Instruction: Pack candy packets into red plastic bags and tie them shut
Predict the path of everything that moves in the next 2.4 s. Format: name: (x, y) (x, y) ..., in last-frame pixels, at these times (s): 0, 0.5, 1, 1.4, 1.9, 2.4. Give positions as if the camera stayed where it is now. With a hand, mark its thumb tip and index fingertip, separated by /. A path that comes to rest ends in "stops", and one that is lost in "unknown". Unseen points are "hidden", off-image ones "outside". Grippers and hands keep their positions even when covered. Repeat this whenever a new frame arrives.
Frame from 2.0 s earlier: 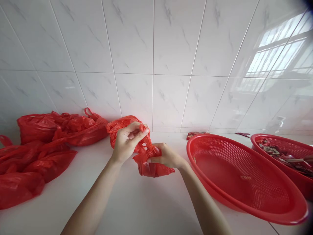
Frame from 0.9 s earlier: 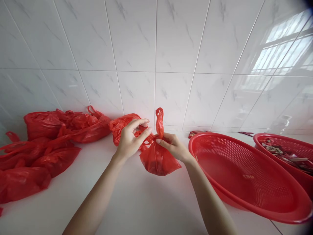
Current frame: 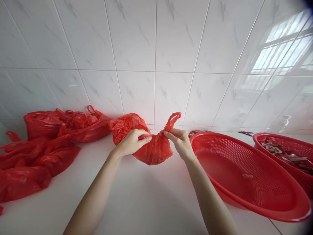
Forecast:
filled red plastic bag: (155, 149) (155, 157) (150, 155) (151, 154) (151, 154) (148, 156)
right hand: (165, 131)/(162, 136) (158, 140)/(161, 149) (158, 146)/(156, 138) (160, 154)/(156, 142) (161, 153)/(159, 151) (161, 152)/(161, 155)

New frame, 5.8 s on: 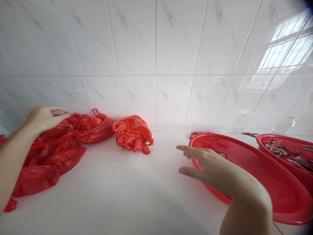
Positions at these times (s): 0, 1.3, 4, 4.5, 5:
bundle of crumpled red plastic bags: (133, 134) hidden (124, 133) (120, 128) (120, 128)
red plastic bag: hidden hidden (166, 141) (162, 146) (157, 138)
right hand: (182, 168)/(179, 148) (168, 178)/(164, 156) (178, 129)/(177, 123) (178, 132)/(175, 126) (170, 136)/(175, 120)

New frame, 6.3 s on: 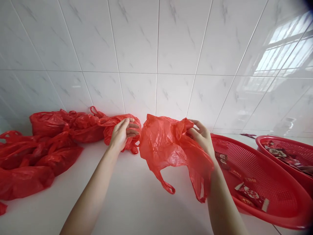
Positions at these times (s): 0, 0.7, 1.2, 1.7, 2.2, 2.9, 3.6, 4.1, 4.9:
red plastic bag: (169, 144) (156, 150) (158, 150) (159, 150) (161, 150) (158, 168) (158, 159) (165, 144) (169, 143)
left hand: (132, 118)/(135, 121) (149, 130)/(148, 122) (143, 127)/(143, 122) (142, 126)/(143, 124) (141, 126)/(141, 124) (155, 166)/(152, 157) (146, 147)/(152, 146) (147, 145)/(158, 146) unknown
right hand: (187, 130)/(185, 123) (173, 137)/(180, 121) (181, 133)/(181, 124) (180, 131)/(179, 126) (182, 133)/(180, 131) (164, 159)/(165, 163) (158, 173)/(157, 180) (160, 168)/(157, 151) (161, 171)/(161, 177)

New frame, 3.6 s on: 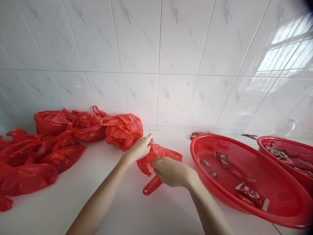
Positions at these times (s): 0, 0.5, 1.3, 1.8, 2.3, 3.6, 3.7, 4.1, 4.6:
red plastic bag: (159, 158) (166, 143) (170, 143) (159, 143) (155, 152) (156, 161) (156, 159) (157, 163) (160, 165)
right hand: (159, 172)/(158, 178) (161, 167)/(158, 150) (162, 170)/(162, 176) (171, 142)/(173, 141) (166, 155)/(165, 160) (171, 173)/(170, 167) (168, 168)/(169, 165) (173, 170)/(169, 166) (178, 172)/(173, 167)

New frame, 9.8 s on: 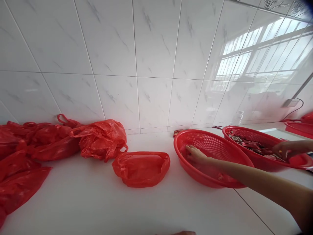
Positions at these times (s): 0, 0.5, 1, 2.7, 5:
handful of red candy packets: (195, 157) (203, 149) (161, 148) (146, 170) (142, 173)
right hand: (190, 155)/(190, 156) (192, 145)/(194, 145) (149, 147)/(151, 145) (143, 159)/(142, 157) unknown

